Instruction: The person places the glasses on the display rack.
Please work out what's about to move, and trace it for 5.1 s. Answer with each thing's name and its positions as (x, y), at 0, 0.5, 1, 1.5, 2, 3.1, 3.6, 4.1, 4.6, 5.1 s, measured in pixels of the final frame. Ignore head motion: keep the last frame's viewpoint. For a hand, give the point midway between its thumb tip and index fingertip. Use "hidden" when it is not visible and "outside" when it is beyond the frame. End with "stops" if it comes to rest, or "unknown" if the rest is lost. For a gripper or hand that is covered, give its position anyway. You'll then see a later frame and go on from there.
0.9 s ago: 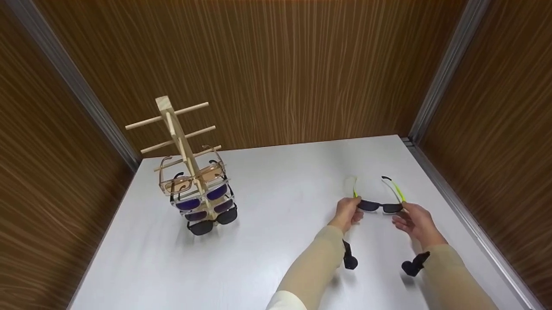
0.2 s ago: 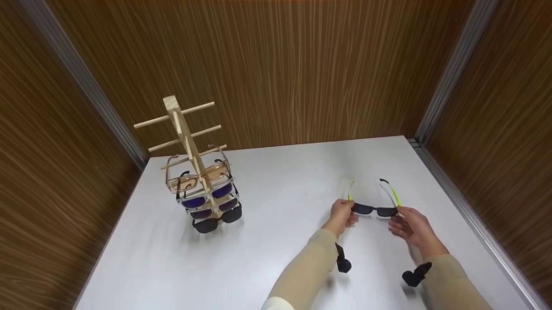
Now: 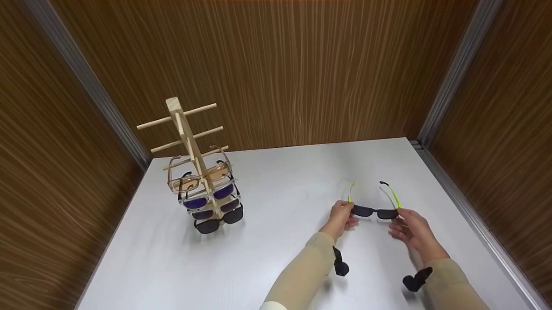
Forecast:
black sunglasses with neon yellow arms: (375, 211) (369, 212) (361, 213) (351, 212) (343, 211) (321, 209) (310, 207) (300, 205) (287, 203) (270, 191)
left hand: (357, 202) (351, 202) (343, 204) (332, 203) (323, 203) (299, 202) (287, 201) (275, 200) (260, 199) (241, 189)
right hand: (400, 207) (395, 207) (388, 208) (378, 207) (369, 205) (348, 203) (339, 199) (328, 194) (315, 188) (301, 176)

